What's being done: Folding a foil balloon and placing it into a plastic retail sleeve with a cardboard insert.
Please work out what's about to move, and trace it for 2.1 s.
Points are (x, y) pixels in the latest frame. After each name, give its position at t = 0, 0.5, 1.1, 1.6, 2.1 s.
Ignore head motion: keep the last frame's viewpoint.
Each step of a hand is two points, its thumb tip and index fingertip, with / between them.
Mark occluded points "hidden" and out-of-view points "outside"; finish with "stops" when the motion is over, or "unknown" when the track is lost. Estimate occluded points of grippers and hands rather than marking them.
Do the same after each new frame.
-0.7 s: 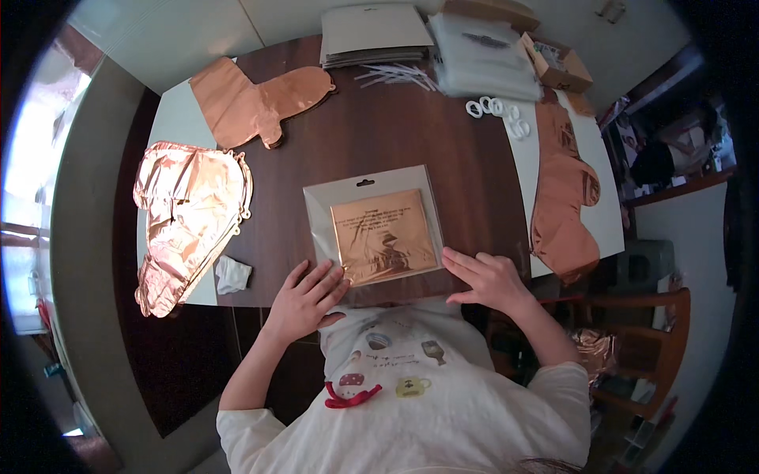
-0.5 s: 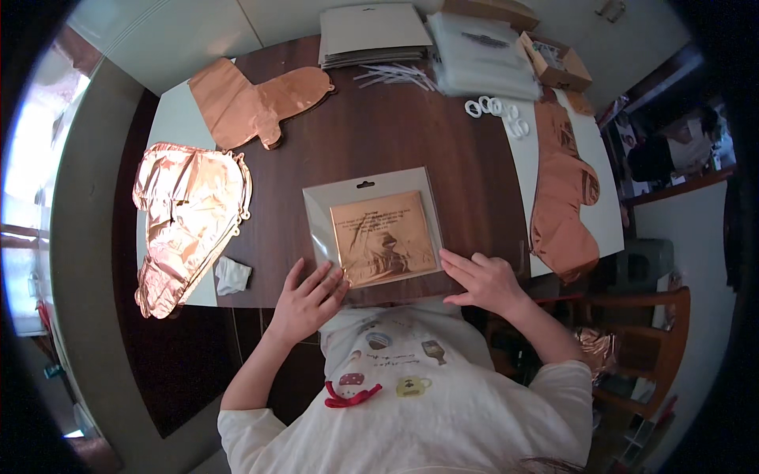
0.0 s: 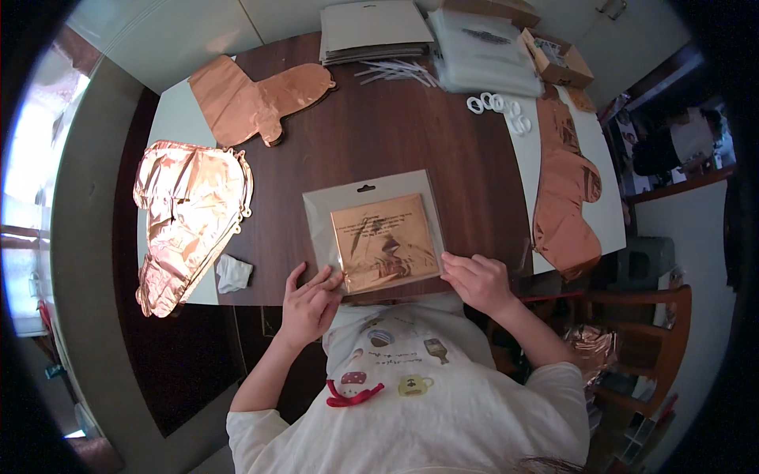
plastic sleeve with cardboard insert and folded copper balloon: (376, 237) (378, 236) (372, 226) (374, 250) (391, 272)
left hand: (337, 297)/(333, 296) (335, 285)/(331, 283) (406, 302)/(395, 261) (368, 322)/(355, 283) (333, 310)/(332, 299)
right hand: (444, 279)/(447, 266) (444, 261)/(450, 260) (424, 284)/(410, 268) (463, 283)/(449, 267) (459, 290)/(465, 270)

